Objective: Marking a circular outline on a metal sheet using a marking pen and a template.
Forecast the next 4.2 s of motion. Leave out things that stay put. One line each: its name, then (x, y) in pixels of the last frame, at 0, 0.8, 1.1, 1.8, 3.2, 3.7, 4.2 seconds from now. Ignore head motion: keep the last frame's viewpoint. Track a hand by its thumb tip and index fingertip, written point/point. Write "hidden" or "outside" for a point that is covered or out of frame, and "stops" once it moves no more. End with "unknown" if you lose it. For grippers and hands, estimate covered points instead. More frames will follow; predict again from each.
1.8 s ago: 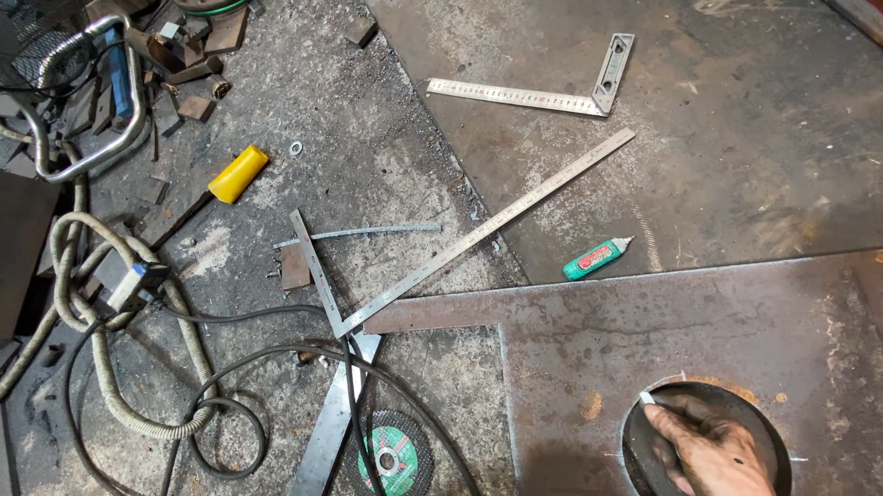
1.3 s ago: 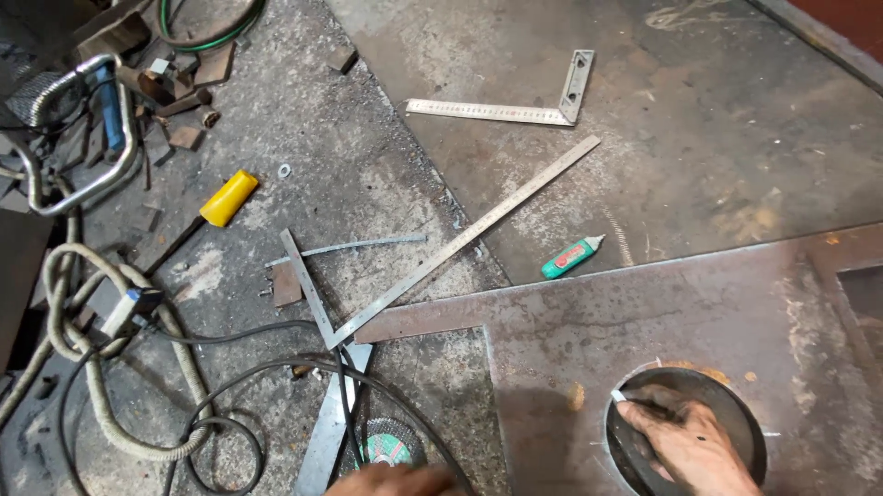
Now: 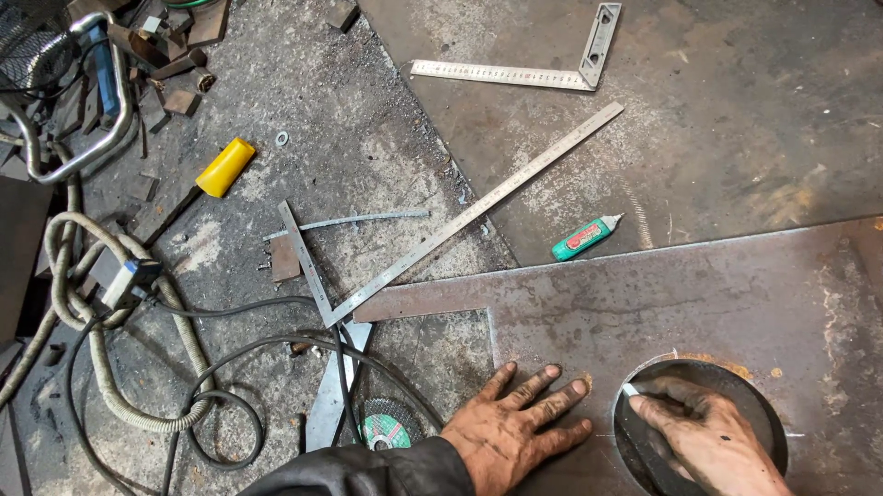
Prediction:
white chalk stick: (632, 391) (628, 403) (625, 409) (622, 428) (624, 433) (622, 421) (637, 388)
left hand: (551, 470)/(591, 431) (551, 467)/(593, 428) (554, 454)/(592, 427) (550, 450)/(590, 426) (553, 472)/(593, 427) (557, 472)/(593, 431) (556, 458)/(592, 429)
right hand: (637, 397)/(645, 391) (633, 411)/(645, 402) (630, 417)/(650, 406) (627, 436)/(638, 419) (634, 444)/(644, 425) (627, 435)/(637, 416) (638, 399)/(647, 391)

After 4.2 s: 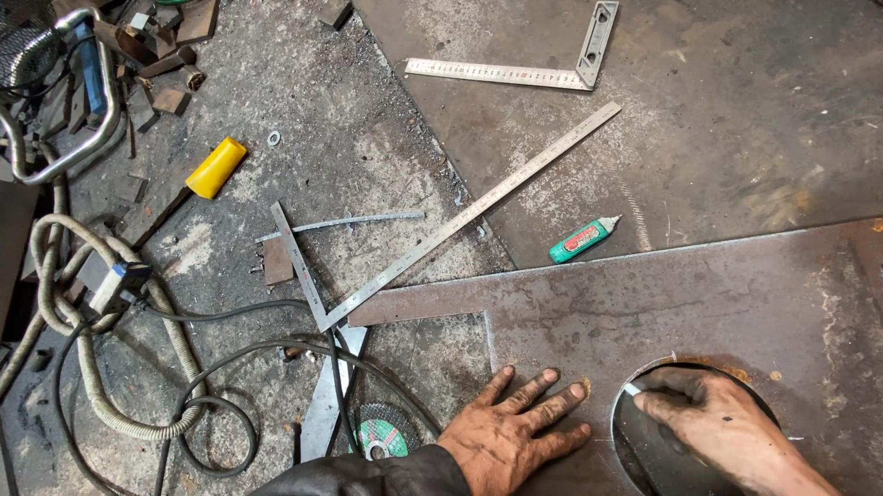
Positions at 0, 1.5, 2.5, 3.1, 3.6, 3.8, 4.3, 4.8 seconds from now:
white chalk stick: (633, 391) (633, 390) (623, 415) (620, 429) (620, 431) (619, 433) (620, 436) (633, 383)
right hand: (635, 403)/(644, 395) (636, 400)/(643, 394) (625, 420)/(635, 407) (626, 439)/(635, 423) (627, 443)/(636, 424) (623, 444)/(633, 423) (626, 445)/(636, 426) (633, 395)/(645, 385)

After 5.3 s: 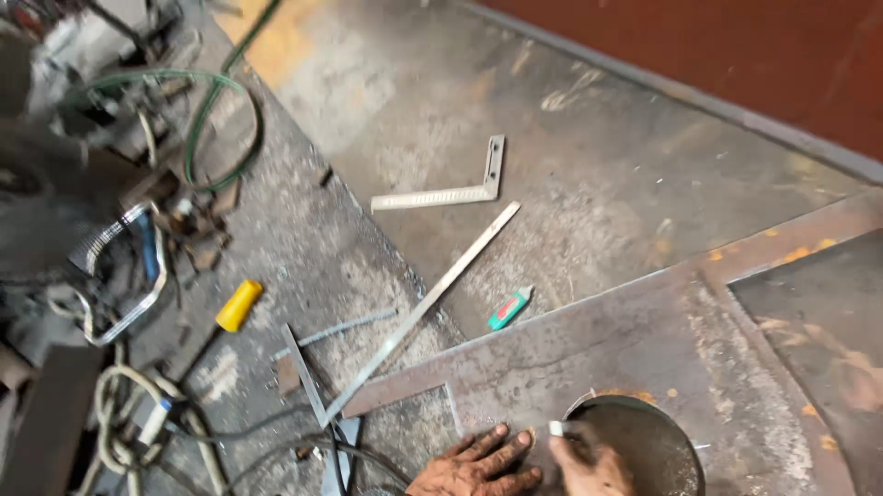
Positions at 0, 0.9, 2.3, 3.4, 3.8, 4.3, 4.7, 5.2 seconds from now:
white chalk stick: (557, 430) (592, 451) (589, 439) (591, 423) (580, 422) (596, 417) stops
left hand: outside/(528, 472) (497, 444)/(511, 409) (498, 438)/(511, 406) (498, 435)/(511, 402) (499, 432)/(512, 399) stops
right hand: (558, 435)/(561, 426) (599, 463)/(604, 454) (595, 454)/(596, 449) (590, 438)/(593, 433) (583, 435)/(585, 432) (594, 429)/(598, 427) (603, 434)/(608, 428) (594, 432)/(598, 426)

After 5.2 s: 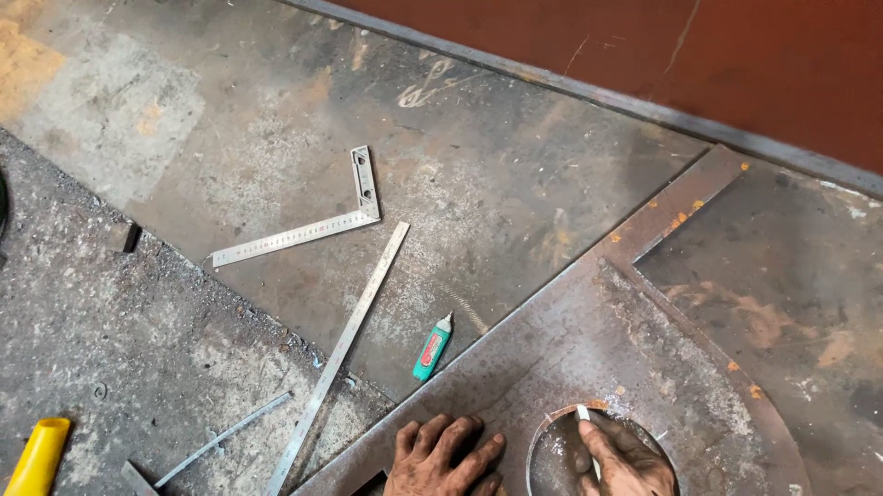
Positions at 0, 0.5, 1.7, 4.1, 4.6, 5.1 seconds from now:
white chalk stick: (584, 415) (585, 410) (601, 409) hidden (620, 417) (607, 412)

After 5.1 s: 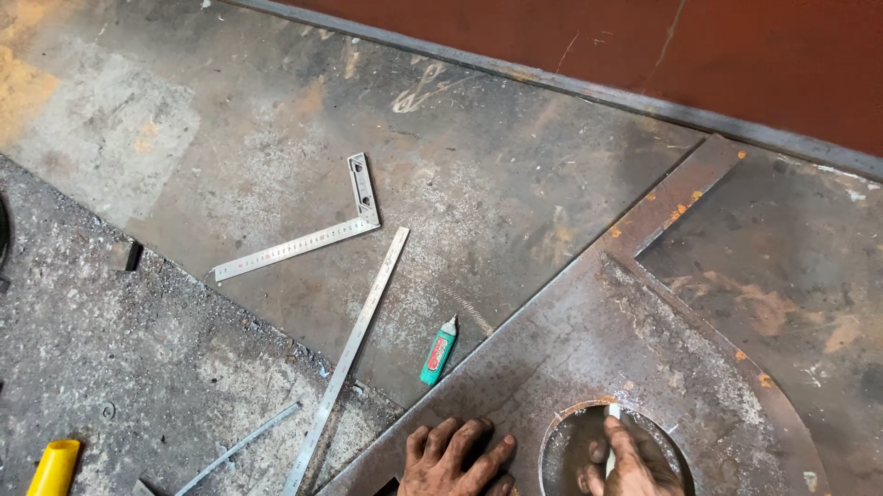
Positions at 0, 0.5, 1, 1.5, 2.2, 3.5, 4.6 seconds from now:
white chalk stick: (614, 412) (622, 413) (618, 412) (614, 411) (605, 412) (568, 441) (569, 481)
right hand: (614, 430)/(613, 424) (627, 429)/(617, 420) (615, 430)/(614, 424) (605, 426)/(605, 420) (602, 427)/(604, 423) (572, 460)/(569, 451) outside/(583, 490)

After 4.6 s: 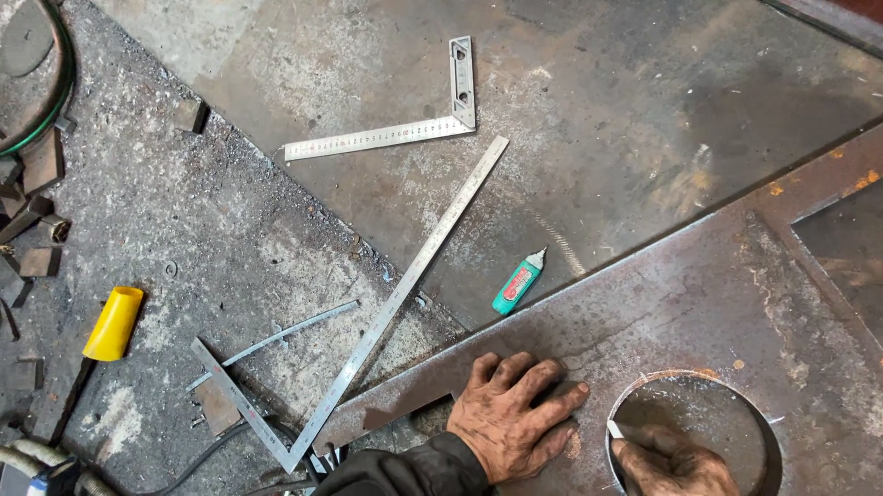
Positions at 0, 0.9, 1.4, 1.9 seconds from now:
white chalk stick: (615, 431) (624, 464) (555, 423) (475, 375)
left hand: (569, 437)/(582, 392) (571, 439)/(586, 394) (579, 445)/(596, 401) (478, 352)/(474, 341)
right hand: (623, 454)/(628, 443) (638, 481)/(638, 466) unknown

